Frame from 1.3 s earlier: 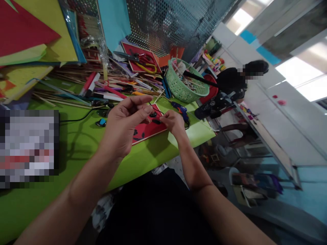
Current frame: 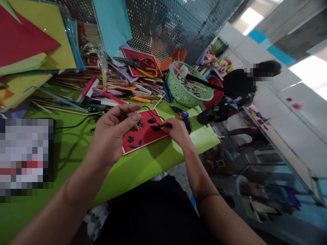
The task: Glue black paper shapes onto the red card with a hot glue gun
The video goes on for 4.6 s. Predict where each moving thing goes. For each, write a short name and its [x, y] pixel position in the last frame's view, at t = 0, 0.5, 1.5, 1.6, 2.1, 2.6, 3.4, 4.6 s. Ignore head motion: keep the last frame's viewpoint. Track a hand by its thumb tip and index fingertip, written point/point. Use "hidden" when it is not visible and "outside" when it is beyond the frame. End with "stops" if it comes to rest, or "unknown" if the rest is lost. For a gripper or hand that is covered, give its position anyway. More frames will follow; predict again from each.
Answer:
left hand: [144, 115]/[140, 107] [126, 104]/[122, 97] [115, 113]/[112, 113] [109, 114]/[106, 114] [107, 121]/[107, 115] [101, 115]/[107, 111] [104, 113]/[109, 114] [105, 100]/[103, 96]
right hand: [162, 128]/[160, 126] [166, 128]/[161, 126] [167, 134]/[165, 134] [164, 138]/[161, 138] [161, 139]/[160, 140] [162, 138]/[160, 138] [161, 138]/[160, 139] [133, 114]/[129, 113]

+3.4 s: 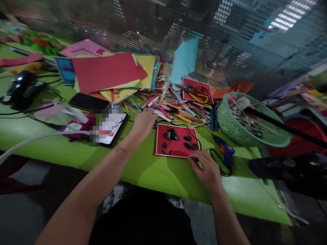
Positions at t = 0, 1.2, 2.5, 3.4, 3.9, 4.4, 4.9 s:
black paper flower: hidden [159, 112] [174, 121] stops
left hand: [153, 118]/[156, 120] [159, 110]/[158, 107] [173, 122]/[172, 117] stops
right hand: [190, 159]/[188, 158] [173, 125]/[171, 124] [173, 122]/[179, 129] [175, 122]/[177, 130] [175, 122]/[178, 130] [177, 121]/[179, 130] [174, 122]/[176, 130]

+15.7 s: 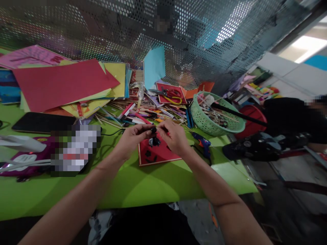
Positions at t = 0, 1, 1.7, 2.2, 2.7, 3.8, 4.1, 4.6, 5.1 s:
black paper flower: [154, 129] [154, 131] [144, 125] [148, 128] [149, 126] [154, 131] [156, 132] stops
left hand: [155, 132]/[155, 126] [154, 134]/[155, 127] [145, 128]/[146, 122] [149, 130]/[151, 125] [148, 129]/[149, 122] [155, 135]/[155, 128] stops
right hand: [158, 129]/[158, 131] [158, 129]/[159, 131] [128, 184]/[125, 188] outside outside [155, 132]/[161, 138] [160, 130]/[164, 139] [159, 131]/[163, 138] [160, 133]/[164, 138]

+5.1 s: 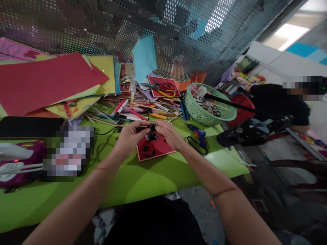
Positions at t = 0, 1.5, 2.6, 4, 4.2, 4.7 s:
blue hot glue gun: [199, 133] [199, 133] [200, 134] [188, 124] [187, 128] [180, 131]
black paper flower: [153, 127] [151, 127] [145, 119] [150, 125] stops
left hand: [153, 131]/[153, 123] [152, 129]/[149, 124] [144, 124]/[145, 116] [153, 130]/[152, 122] stops
right hand: [156, 127]/[160, 132] [155, 126]/[151, 124] [198, 138]/[202, 138] [183, 135]/[178, 133] [183, 136]/[179, 135] [176, 137]/[173, 138]

